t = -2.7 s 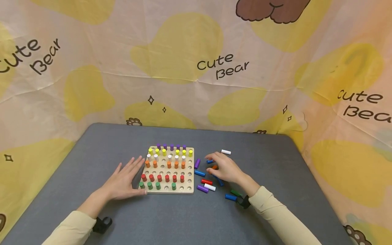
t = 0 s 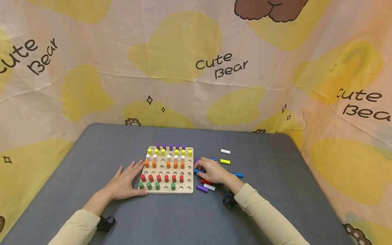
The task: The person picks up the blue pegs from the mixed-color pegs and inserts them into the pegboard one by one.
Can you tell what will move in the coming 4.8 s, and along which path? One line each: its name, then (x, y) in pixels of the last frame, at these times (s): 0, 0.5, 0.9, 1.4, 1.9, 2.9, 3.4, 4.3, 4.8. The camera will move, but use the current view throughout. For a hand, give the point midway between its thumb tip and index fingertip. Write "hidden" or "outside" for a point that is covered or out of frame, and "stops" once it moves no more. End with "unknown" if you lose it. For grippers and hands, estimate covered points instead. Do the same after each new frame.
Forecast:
blue peg: (198, 171) (198, 165) (194, 162) (184, 161) (173, 160) (155, 164) (147, 167) (146, 168) (145, 169)
right hand: (193, 172) (193, 166) (189, 163) (180, 161) (169, 162) (151, 165) (143, 167) stops

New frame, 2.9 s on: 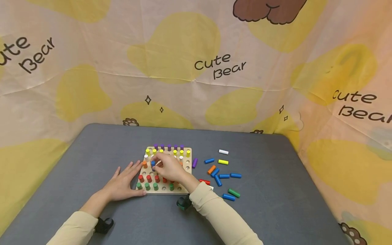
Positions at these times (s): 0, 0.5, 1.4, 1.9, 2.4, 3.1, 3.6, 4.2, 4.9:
blue peg: (153, 164) (145, 167) (144, 168) stops
right hand: (149, 165) (141, 167) (140, 169) (139, 168) (142, 167) (153, 159) (172, 152) (194, 150) (204, 156)

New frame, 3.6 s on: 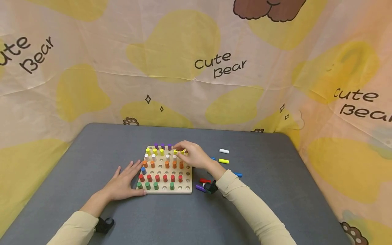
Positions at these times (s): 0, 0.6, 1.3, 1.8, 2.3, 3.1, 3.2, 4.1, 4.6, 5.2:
blue peg: (213, 159) (213, 159) (213, 159) (209, 160) (209, 160) (208, 157) (207, 156) (188, 150) (176, 152) (163, 156)
right hand: (172, 152) (194, 150) (204, 156) (206, 159) (205, 161) (203, 158) (202, 157) (185, 152) (172, 154) (159, 158)

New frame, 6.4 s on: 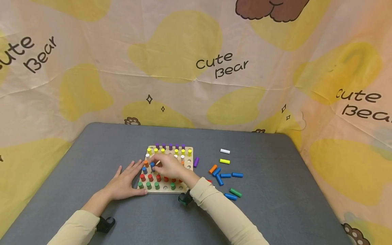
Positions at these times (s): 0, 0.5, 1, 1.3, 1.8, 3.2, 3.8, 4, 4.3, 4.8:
right hand: (148, 166) (148, 169) (148, 169) (148, 169) (147, 169) (152, 164) (165, 162) (170, 162) (180, 162) (198, 159)

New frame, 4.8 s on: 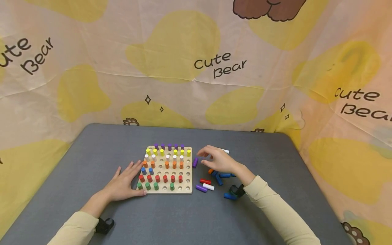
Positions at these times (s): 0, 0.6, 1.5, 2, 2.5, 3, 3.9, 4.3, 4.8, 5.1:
blue peg: (215, 174) (215, 174) (215, 171) (215, 170) (215, 169) (211, 166) (196, 160) (187, 160) (177, 161) (171, 163)
right hand: (197, 160) (210, 166) (212, 171) (211, 172) (211, 171) (208, 167) (192, 162) (184, 161) (173, 164) (167, 164)

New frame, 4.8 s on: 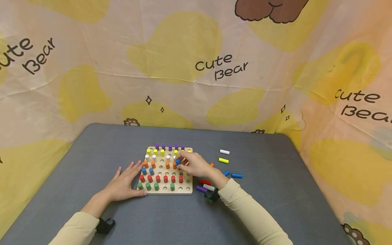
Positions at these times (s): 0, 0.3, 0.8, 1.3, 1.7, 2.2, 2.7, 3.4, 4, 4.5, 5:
blue peg: (178, 162) (172, 163) (165, 165) (160, 168) (159, 169) (159, 169) stops
right hand: (174, 164) (168, 165) (161, 166) (156, 169) (156, 170) (156, 170) (155, 171) (157, 169) (167, 167) (181, 166) (201, 162)

